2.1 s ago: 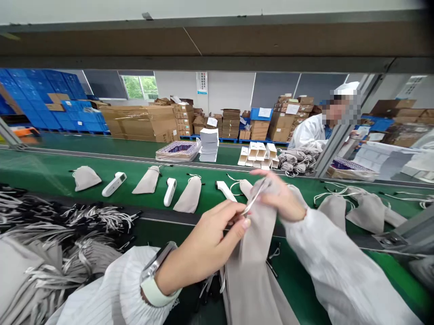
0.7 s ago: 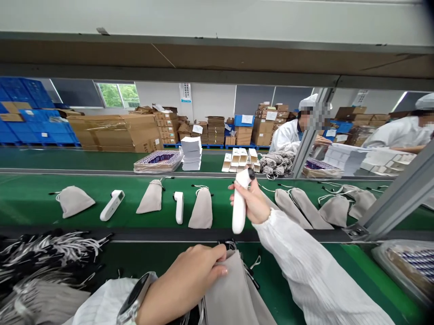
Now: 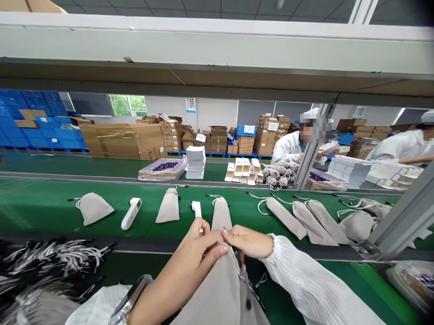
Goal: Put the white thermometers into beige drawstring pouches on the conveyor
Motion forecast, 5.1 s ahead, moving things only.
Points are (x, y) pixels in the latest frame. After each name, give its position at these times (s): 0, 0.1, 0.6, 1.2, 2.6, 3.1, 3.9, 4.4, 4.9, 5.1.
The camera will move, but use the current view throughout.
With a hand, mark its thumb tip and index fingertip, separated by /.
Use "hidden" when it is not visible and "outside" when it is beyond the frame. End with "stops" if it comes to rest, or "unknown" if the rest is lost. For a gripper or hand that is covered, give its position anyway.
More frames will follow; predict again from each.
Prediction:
beige drawstring pouch: (216, 293) (218, 286) (222, 277) (228, 274) (302, 227) stops
white thermometer: (197, 209) (197, 209) (197, 209) (197, 209) (248, 203) hidden hidden hidden hidden hidden
beige drawstring pouch: hidden hidden hidden hidden (229, 292) (202, 319) (271, 223) (321, 220) stops
white thermometer: (131, 213) (131, 213) (131, 213) (131, 213) (131, 213) (131, 213) (131, 213) (200, 234) (230, 214) (239, 215)
beige drawstring pouch: hidden hidden hidden hidden hidden hidden outside (233, 318) (235, 320) (241, 317)
left hand: (223, 241)/(224, 255) (220, 236)/(221, 250) (219, 230)/(217, 244) (206, 226)/(207, 251) (226, 274)/(219, 281) (226, 248)/(220, 256) (232, 307)/(224, 302) (236, 303)/(229, 286) (234, 264)/(220, 273) (233, 250)/(226, 262)
right hand: (220, 227)/(221, 257) (223, 217)/(216, 238) (228, 209)/(216, 221) (237, 225)/(226, 230) (246, 204)/(254, 185) (223, 235)/(225, 260) (265, 201)/(276, 187) (225, 229)/(224, 220) (235, 202)/(240, 180) (237, 199)/(243, 179)

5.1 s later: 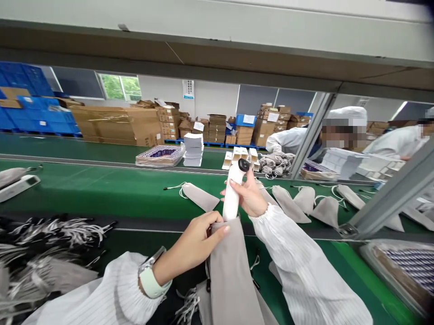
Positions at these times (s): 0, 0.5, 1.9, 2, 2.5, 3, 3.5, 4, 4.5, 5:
beige drawstring pouch: (232, 274) (224, 255) (315, 205) (319, 202) stops
stack of beige pouches: (241, 309) (241, 309) (241, 309) (241, 309) (221, 273) (235, 262) (236, 265) (233, 270) (232, 269) (231, 275)
left hand: (228, 225)/(221, 235) (215, 211)/(210, 218) outside outside unknown
right hand: (233, 181)/(240, 164) (233, 180)/(228, 190) (240, 196)/(241, 184) (236, 209)/(235, 195) (223, 260)/(216, 255) (234, 240)/(227, 235) (238, 234)/(231, 223) (246, 248)/(236, 226) (234, 244)/(230, 231) (234, 243)/(230, 233)

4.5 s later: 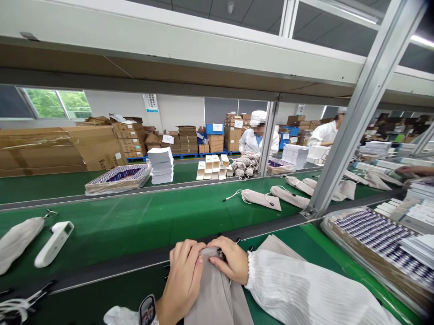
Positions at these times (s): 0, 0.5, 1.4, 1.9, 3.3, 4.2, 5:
stack of beige pouches: (216, 291) (215, 298) outside outside outside stops
bundle of beige pouches: hidden hidden hidden hidden outside (260, 313) (260, 313)
white thermometer: (54, 244) (54, 244) (54, 244) (54, 244) (54, 244) (54, 244) (216, 209)
right hand: (213, 261)/(207, 248) (214, 259)/(208, 249) (215, 261)/(204, 248) (216, 262)/(206, 251) (232, 225)/(211, 209) (233, 215)/(233, 210) (216, 202)/(221, 190)

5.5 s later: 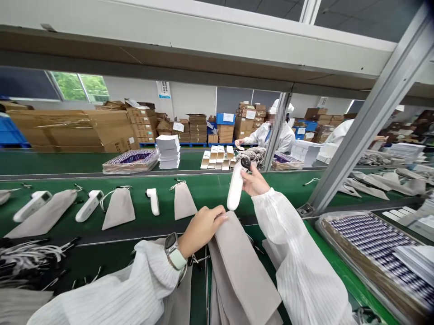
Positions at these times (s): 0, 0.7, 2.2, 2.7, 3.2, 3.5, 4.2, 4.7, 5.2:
beige drawstring pouch: (244, 266) (215, 256) (244, 199) (247, 192) stops
white thermometer: (153, 200) (153, 200) (153, 200) (210, 195) (220, 177) (220, 178) hidden hidden hidden
beige drawstring pouch: hidden hidden (240, 270) (240, 270) (239, 264) (236, 260) (204, 258) (203, 256) (251, 192)
left hand: (226, 217)/(222, 226) (212, 204)/(208, 211) outside (220, 231)/(220, 233) (221, 225)/(213, 234) (226, 222)/(212, 225) (209, 198)/(208, 205) (182, 215)/(180, 235) (232, 309)/(242, 285)
right hand: (242, 171)/(244, 163) (213, 193)/(218, 210) (223, 206)/(220, 202) (210, 207)/(213, 191) (221, 187)/(228, 168) (221, 184)/(231, 160) (211, 192)/(221, 209) (216, 188)/(213, 192) (248, 175)/(254, 170)

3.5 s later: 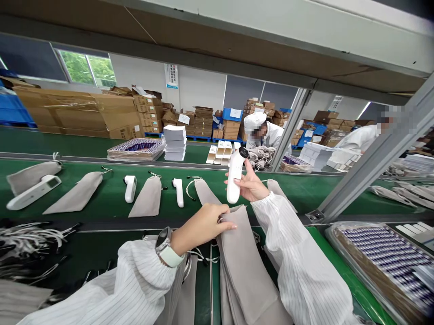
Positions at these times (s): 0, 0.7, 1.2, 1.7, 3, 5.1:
beige drawstring pouch: (245, 264) (213, 259) (213, 257) (260, 193) (273, 195) hidden
white thermometer: (178, 191) (178, 191) (178, 191) (178, 191) (231, 185) hidden
beige drawstring pouch: hidden hidden hidden (249, 266) (249, 277) (269, 192)
left hand: (238, 223)/(223, 225) (223, 195)/(220, 203) (195, 212)/(191, 233) (242, 318)/(253, 292) (219, 241)/(212, 250) unknown
right hand: (235, 181)/(245, 156) (224, 188)/(232, 208) (229, 185)/(224, 189) (259, 174)/(266, 169) (234, 172)/(241, 159) (265, 185)/(273, 177)

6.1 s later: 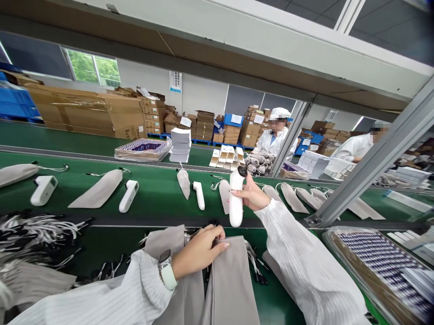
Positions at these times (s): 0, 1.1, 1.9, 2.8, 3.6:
beige drawstring pouch: (232, 280) (212, 266) hidden (287, 200) (287, 200)
white thermometer: (199, 195) (199, 195) (199, 195) (257, 188) (243, 196)
beige drawstring pouch: hidden hidden (262, 286) (262, 286) (241, 285)
left hand: (226, 241)/(222, 245) (218, 220)/(211, 229) (243, 269)/(252, 254) (220, 248)/(221, 249) (224, 249)/(227, 249)
right hand: (234, 193)/(240, 167) (234, 193)/(231, 208) unknown

